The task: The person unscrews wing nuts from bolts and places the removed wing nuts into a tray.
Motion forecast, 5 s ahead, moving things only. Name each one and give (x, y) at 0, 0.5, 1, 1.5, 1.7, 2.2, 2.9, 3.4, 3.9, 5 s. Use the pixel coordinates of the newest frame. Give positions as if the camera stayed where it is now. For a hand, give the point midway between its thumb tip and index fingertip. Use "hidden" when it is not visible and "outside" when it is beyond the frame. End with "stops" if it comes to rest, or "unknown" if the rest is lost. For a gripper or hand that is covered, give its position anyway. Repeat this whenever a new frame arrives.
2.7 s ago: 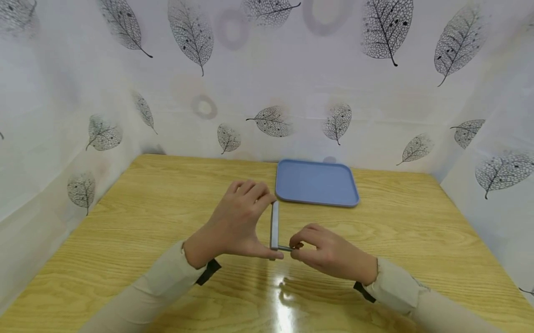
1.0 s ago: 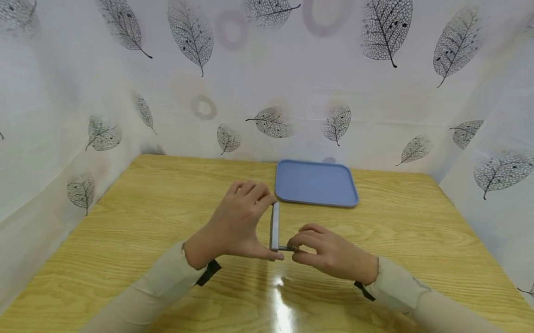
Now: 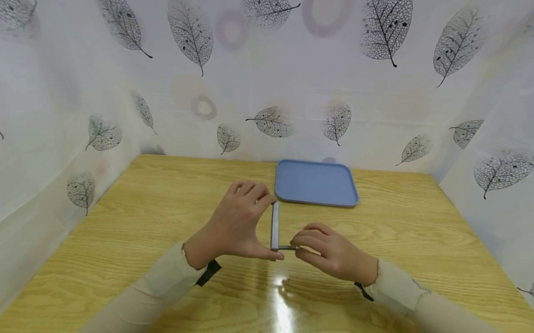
right hand: (296, 255) (296, 265) (293, 259) (294, 259) (295, 259) (295, 266) (297, 256) (297, 259) stops

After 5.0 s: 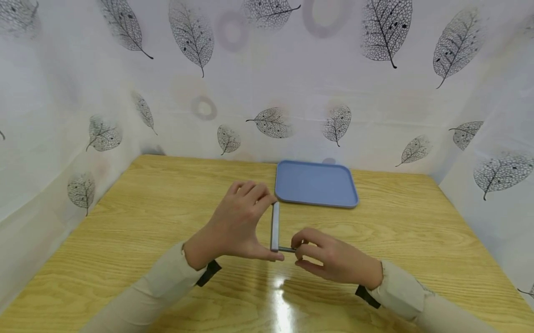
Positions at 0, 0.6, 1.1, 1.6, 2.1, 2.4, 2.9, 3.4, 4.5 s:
small metal wing nut: (299, 251) hidden hidden (314, 226) (338, 186) (345, 182) stops
right hand: (297, 263) (297, 256) (299, 250) (309, 229) (332, 190) (340, 186) (344, 180) (342, 178) (320, 203)

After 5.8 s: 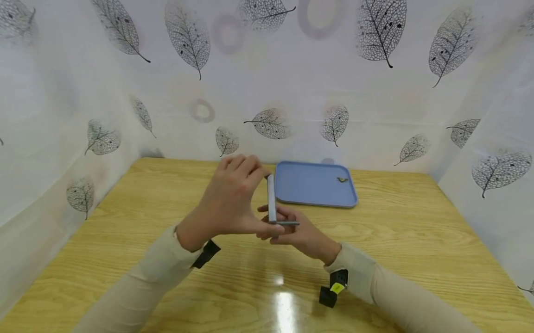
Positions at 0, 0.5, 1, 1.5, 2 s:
square metal plate with holes and a bolt: (271, 201) (263, 202) (253, 202) (243, 192) hidden
left hand: (275, 205) (258, 202) (242, 204) (232, 197) unknown
right hand: (263, 223) (271, 213) (265, 207) (250, 198) unknown

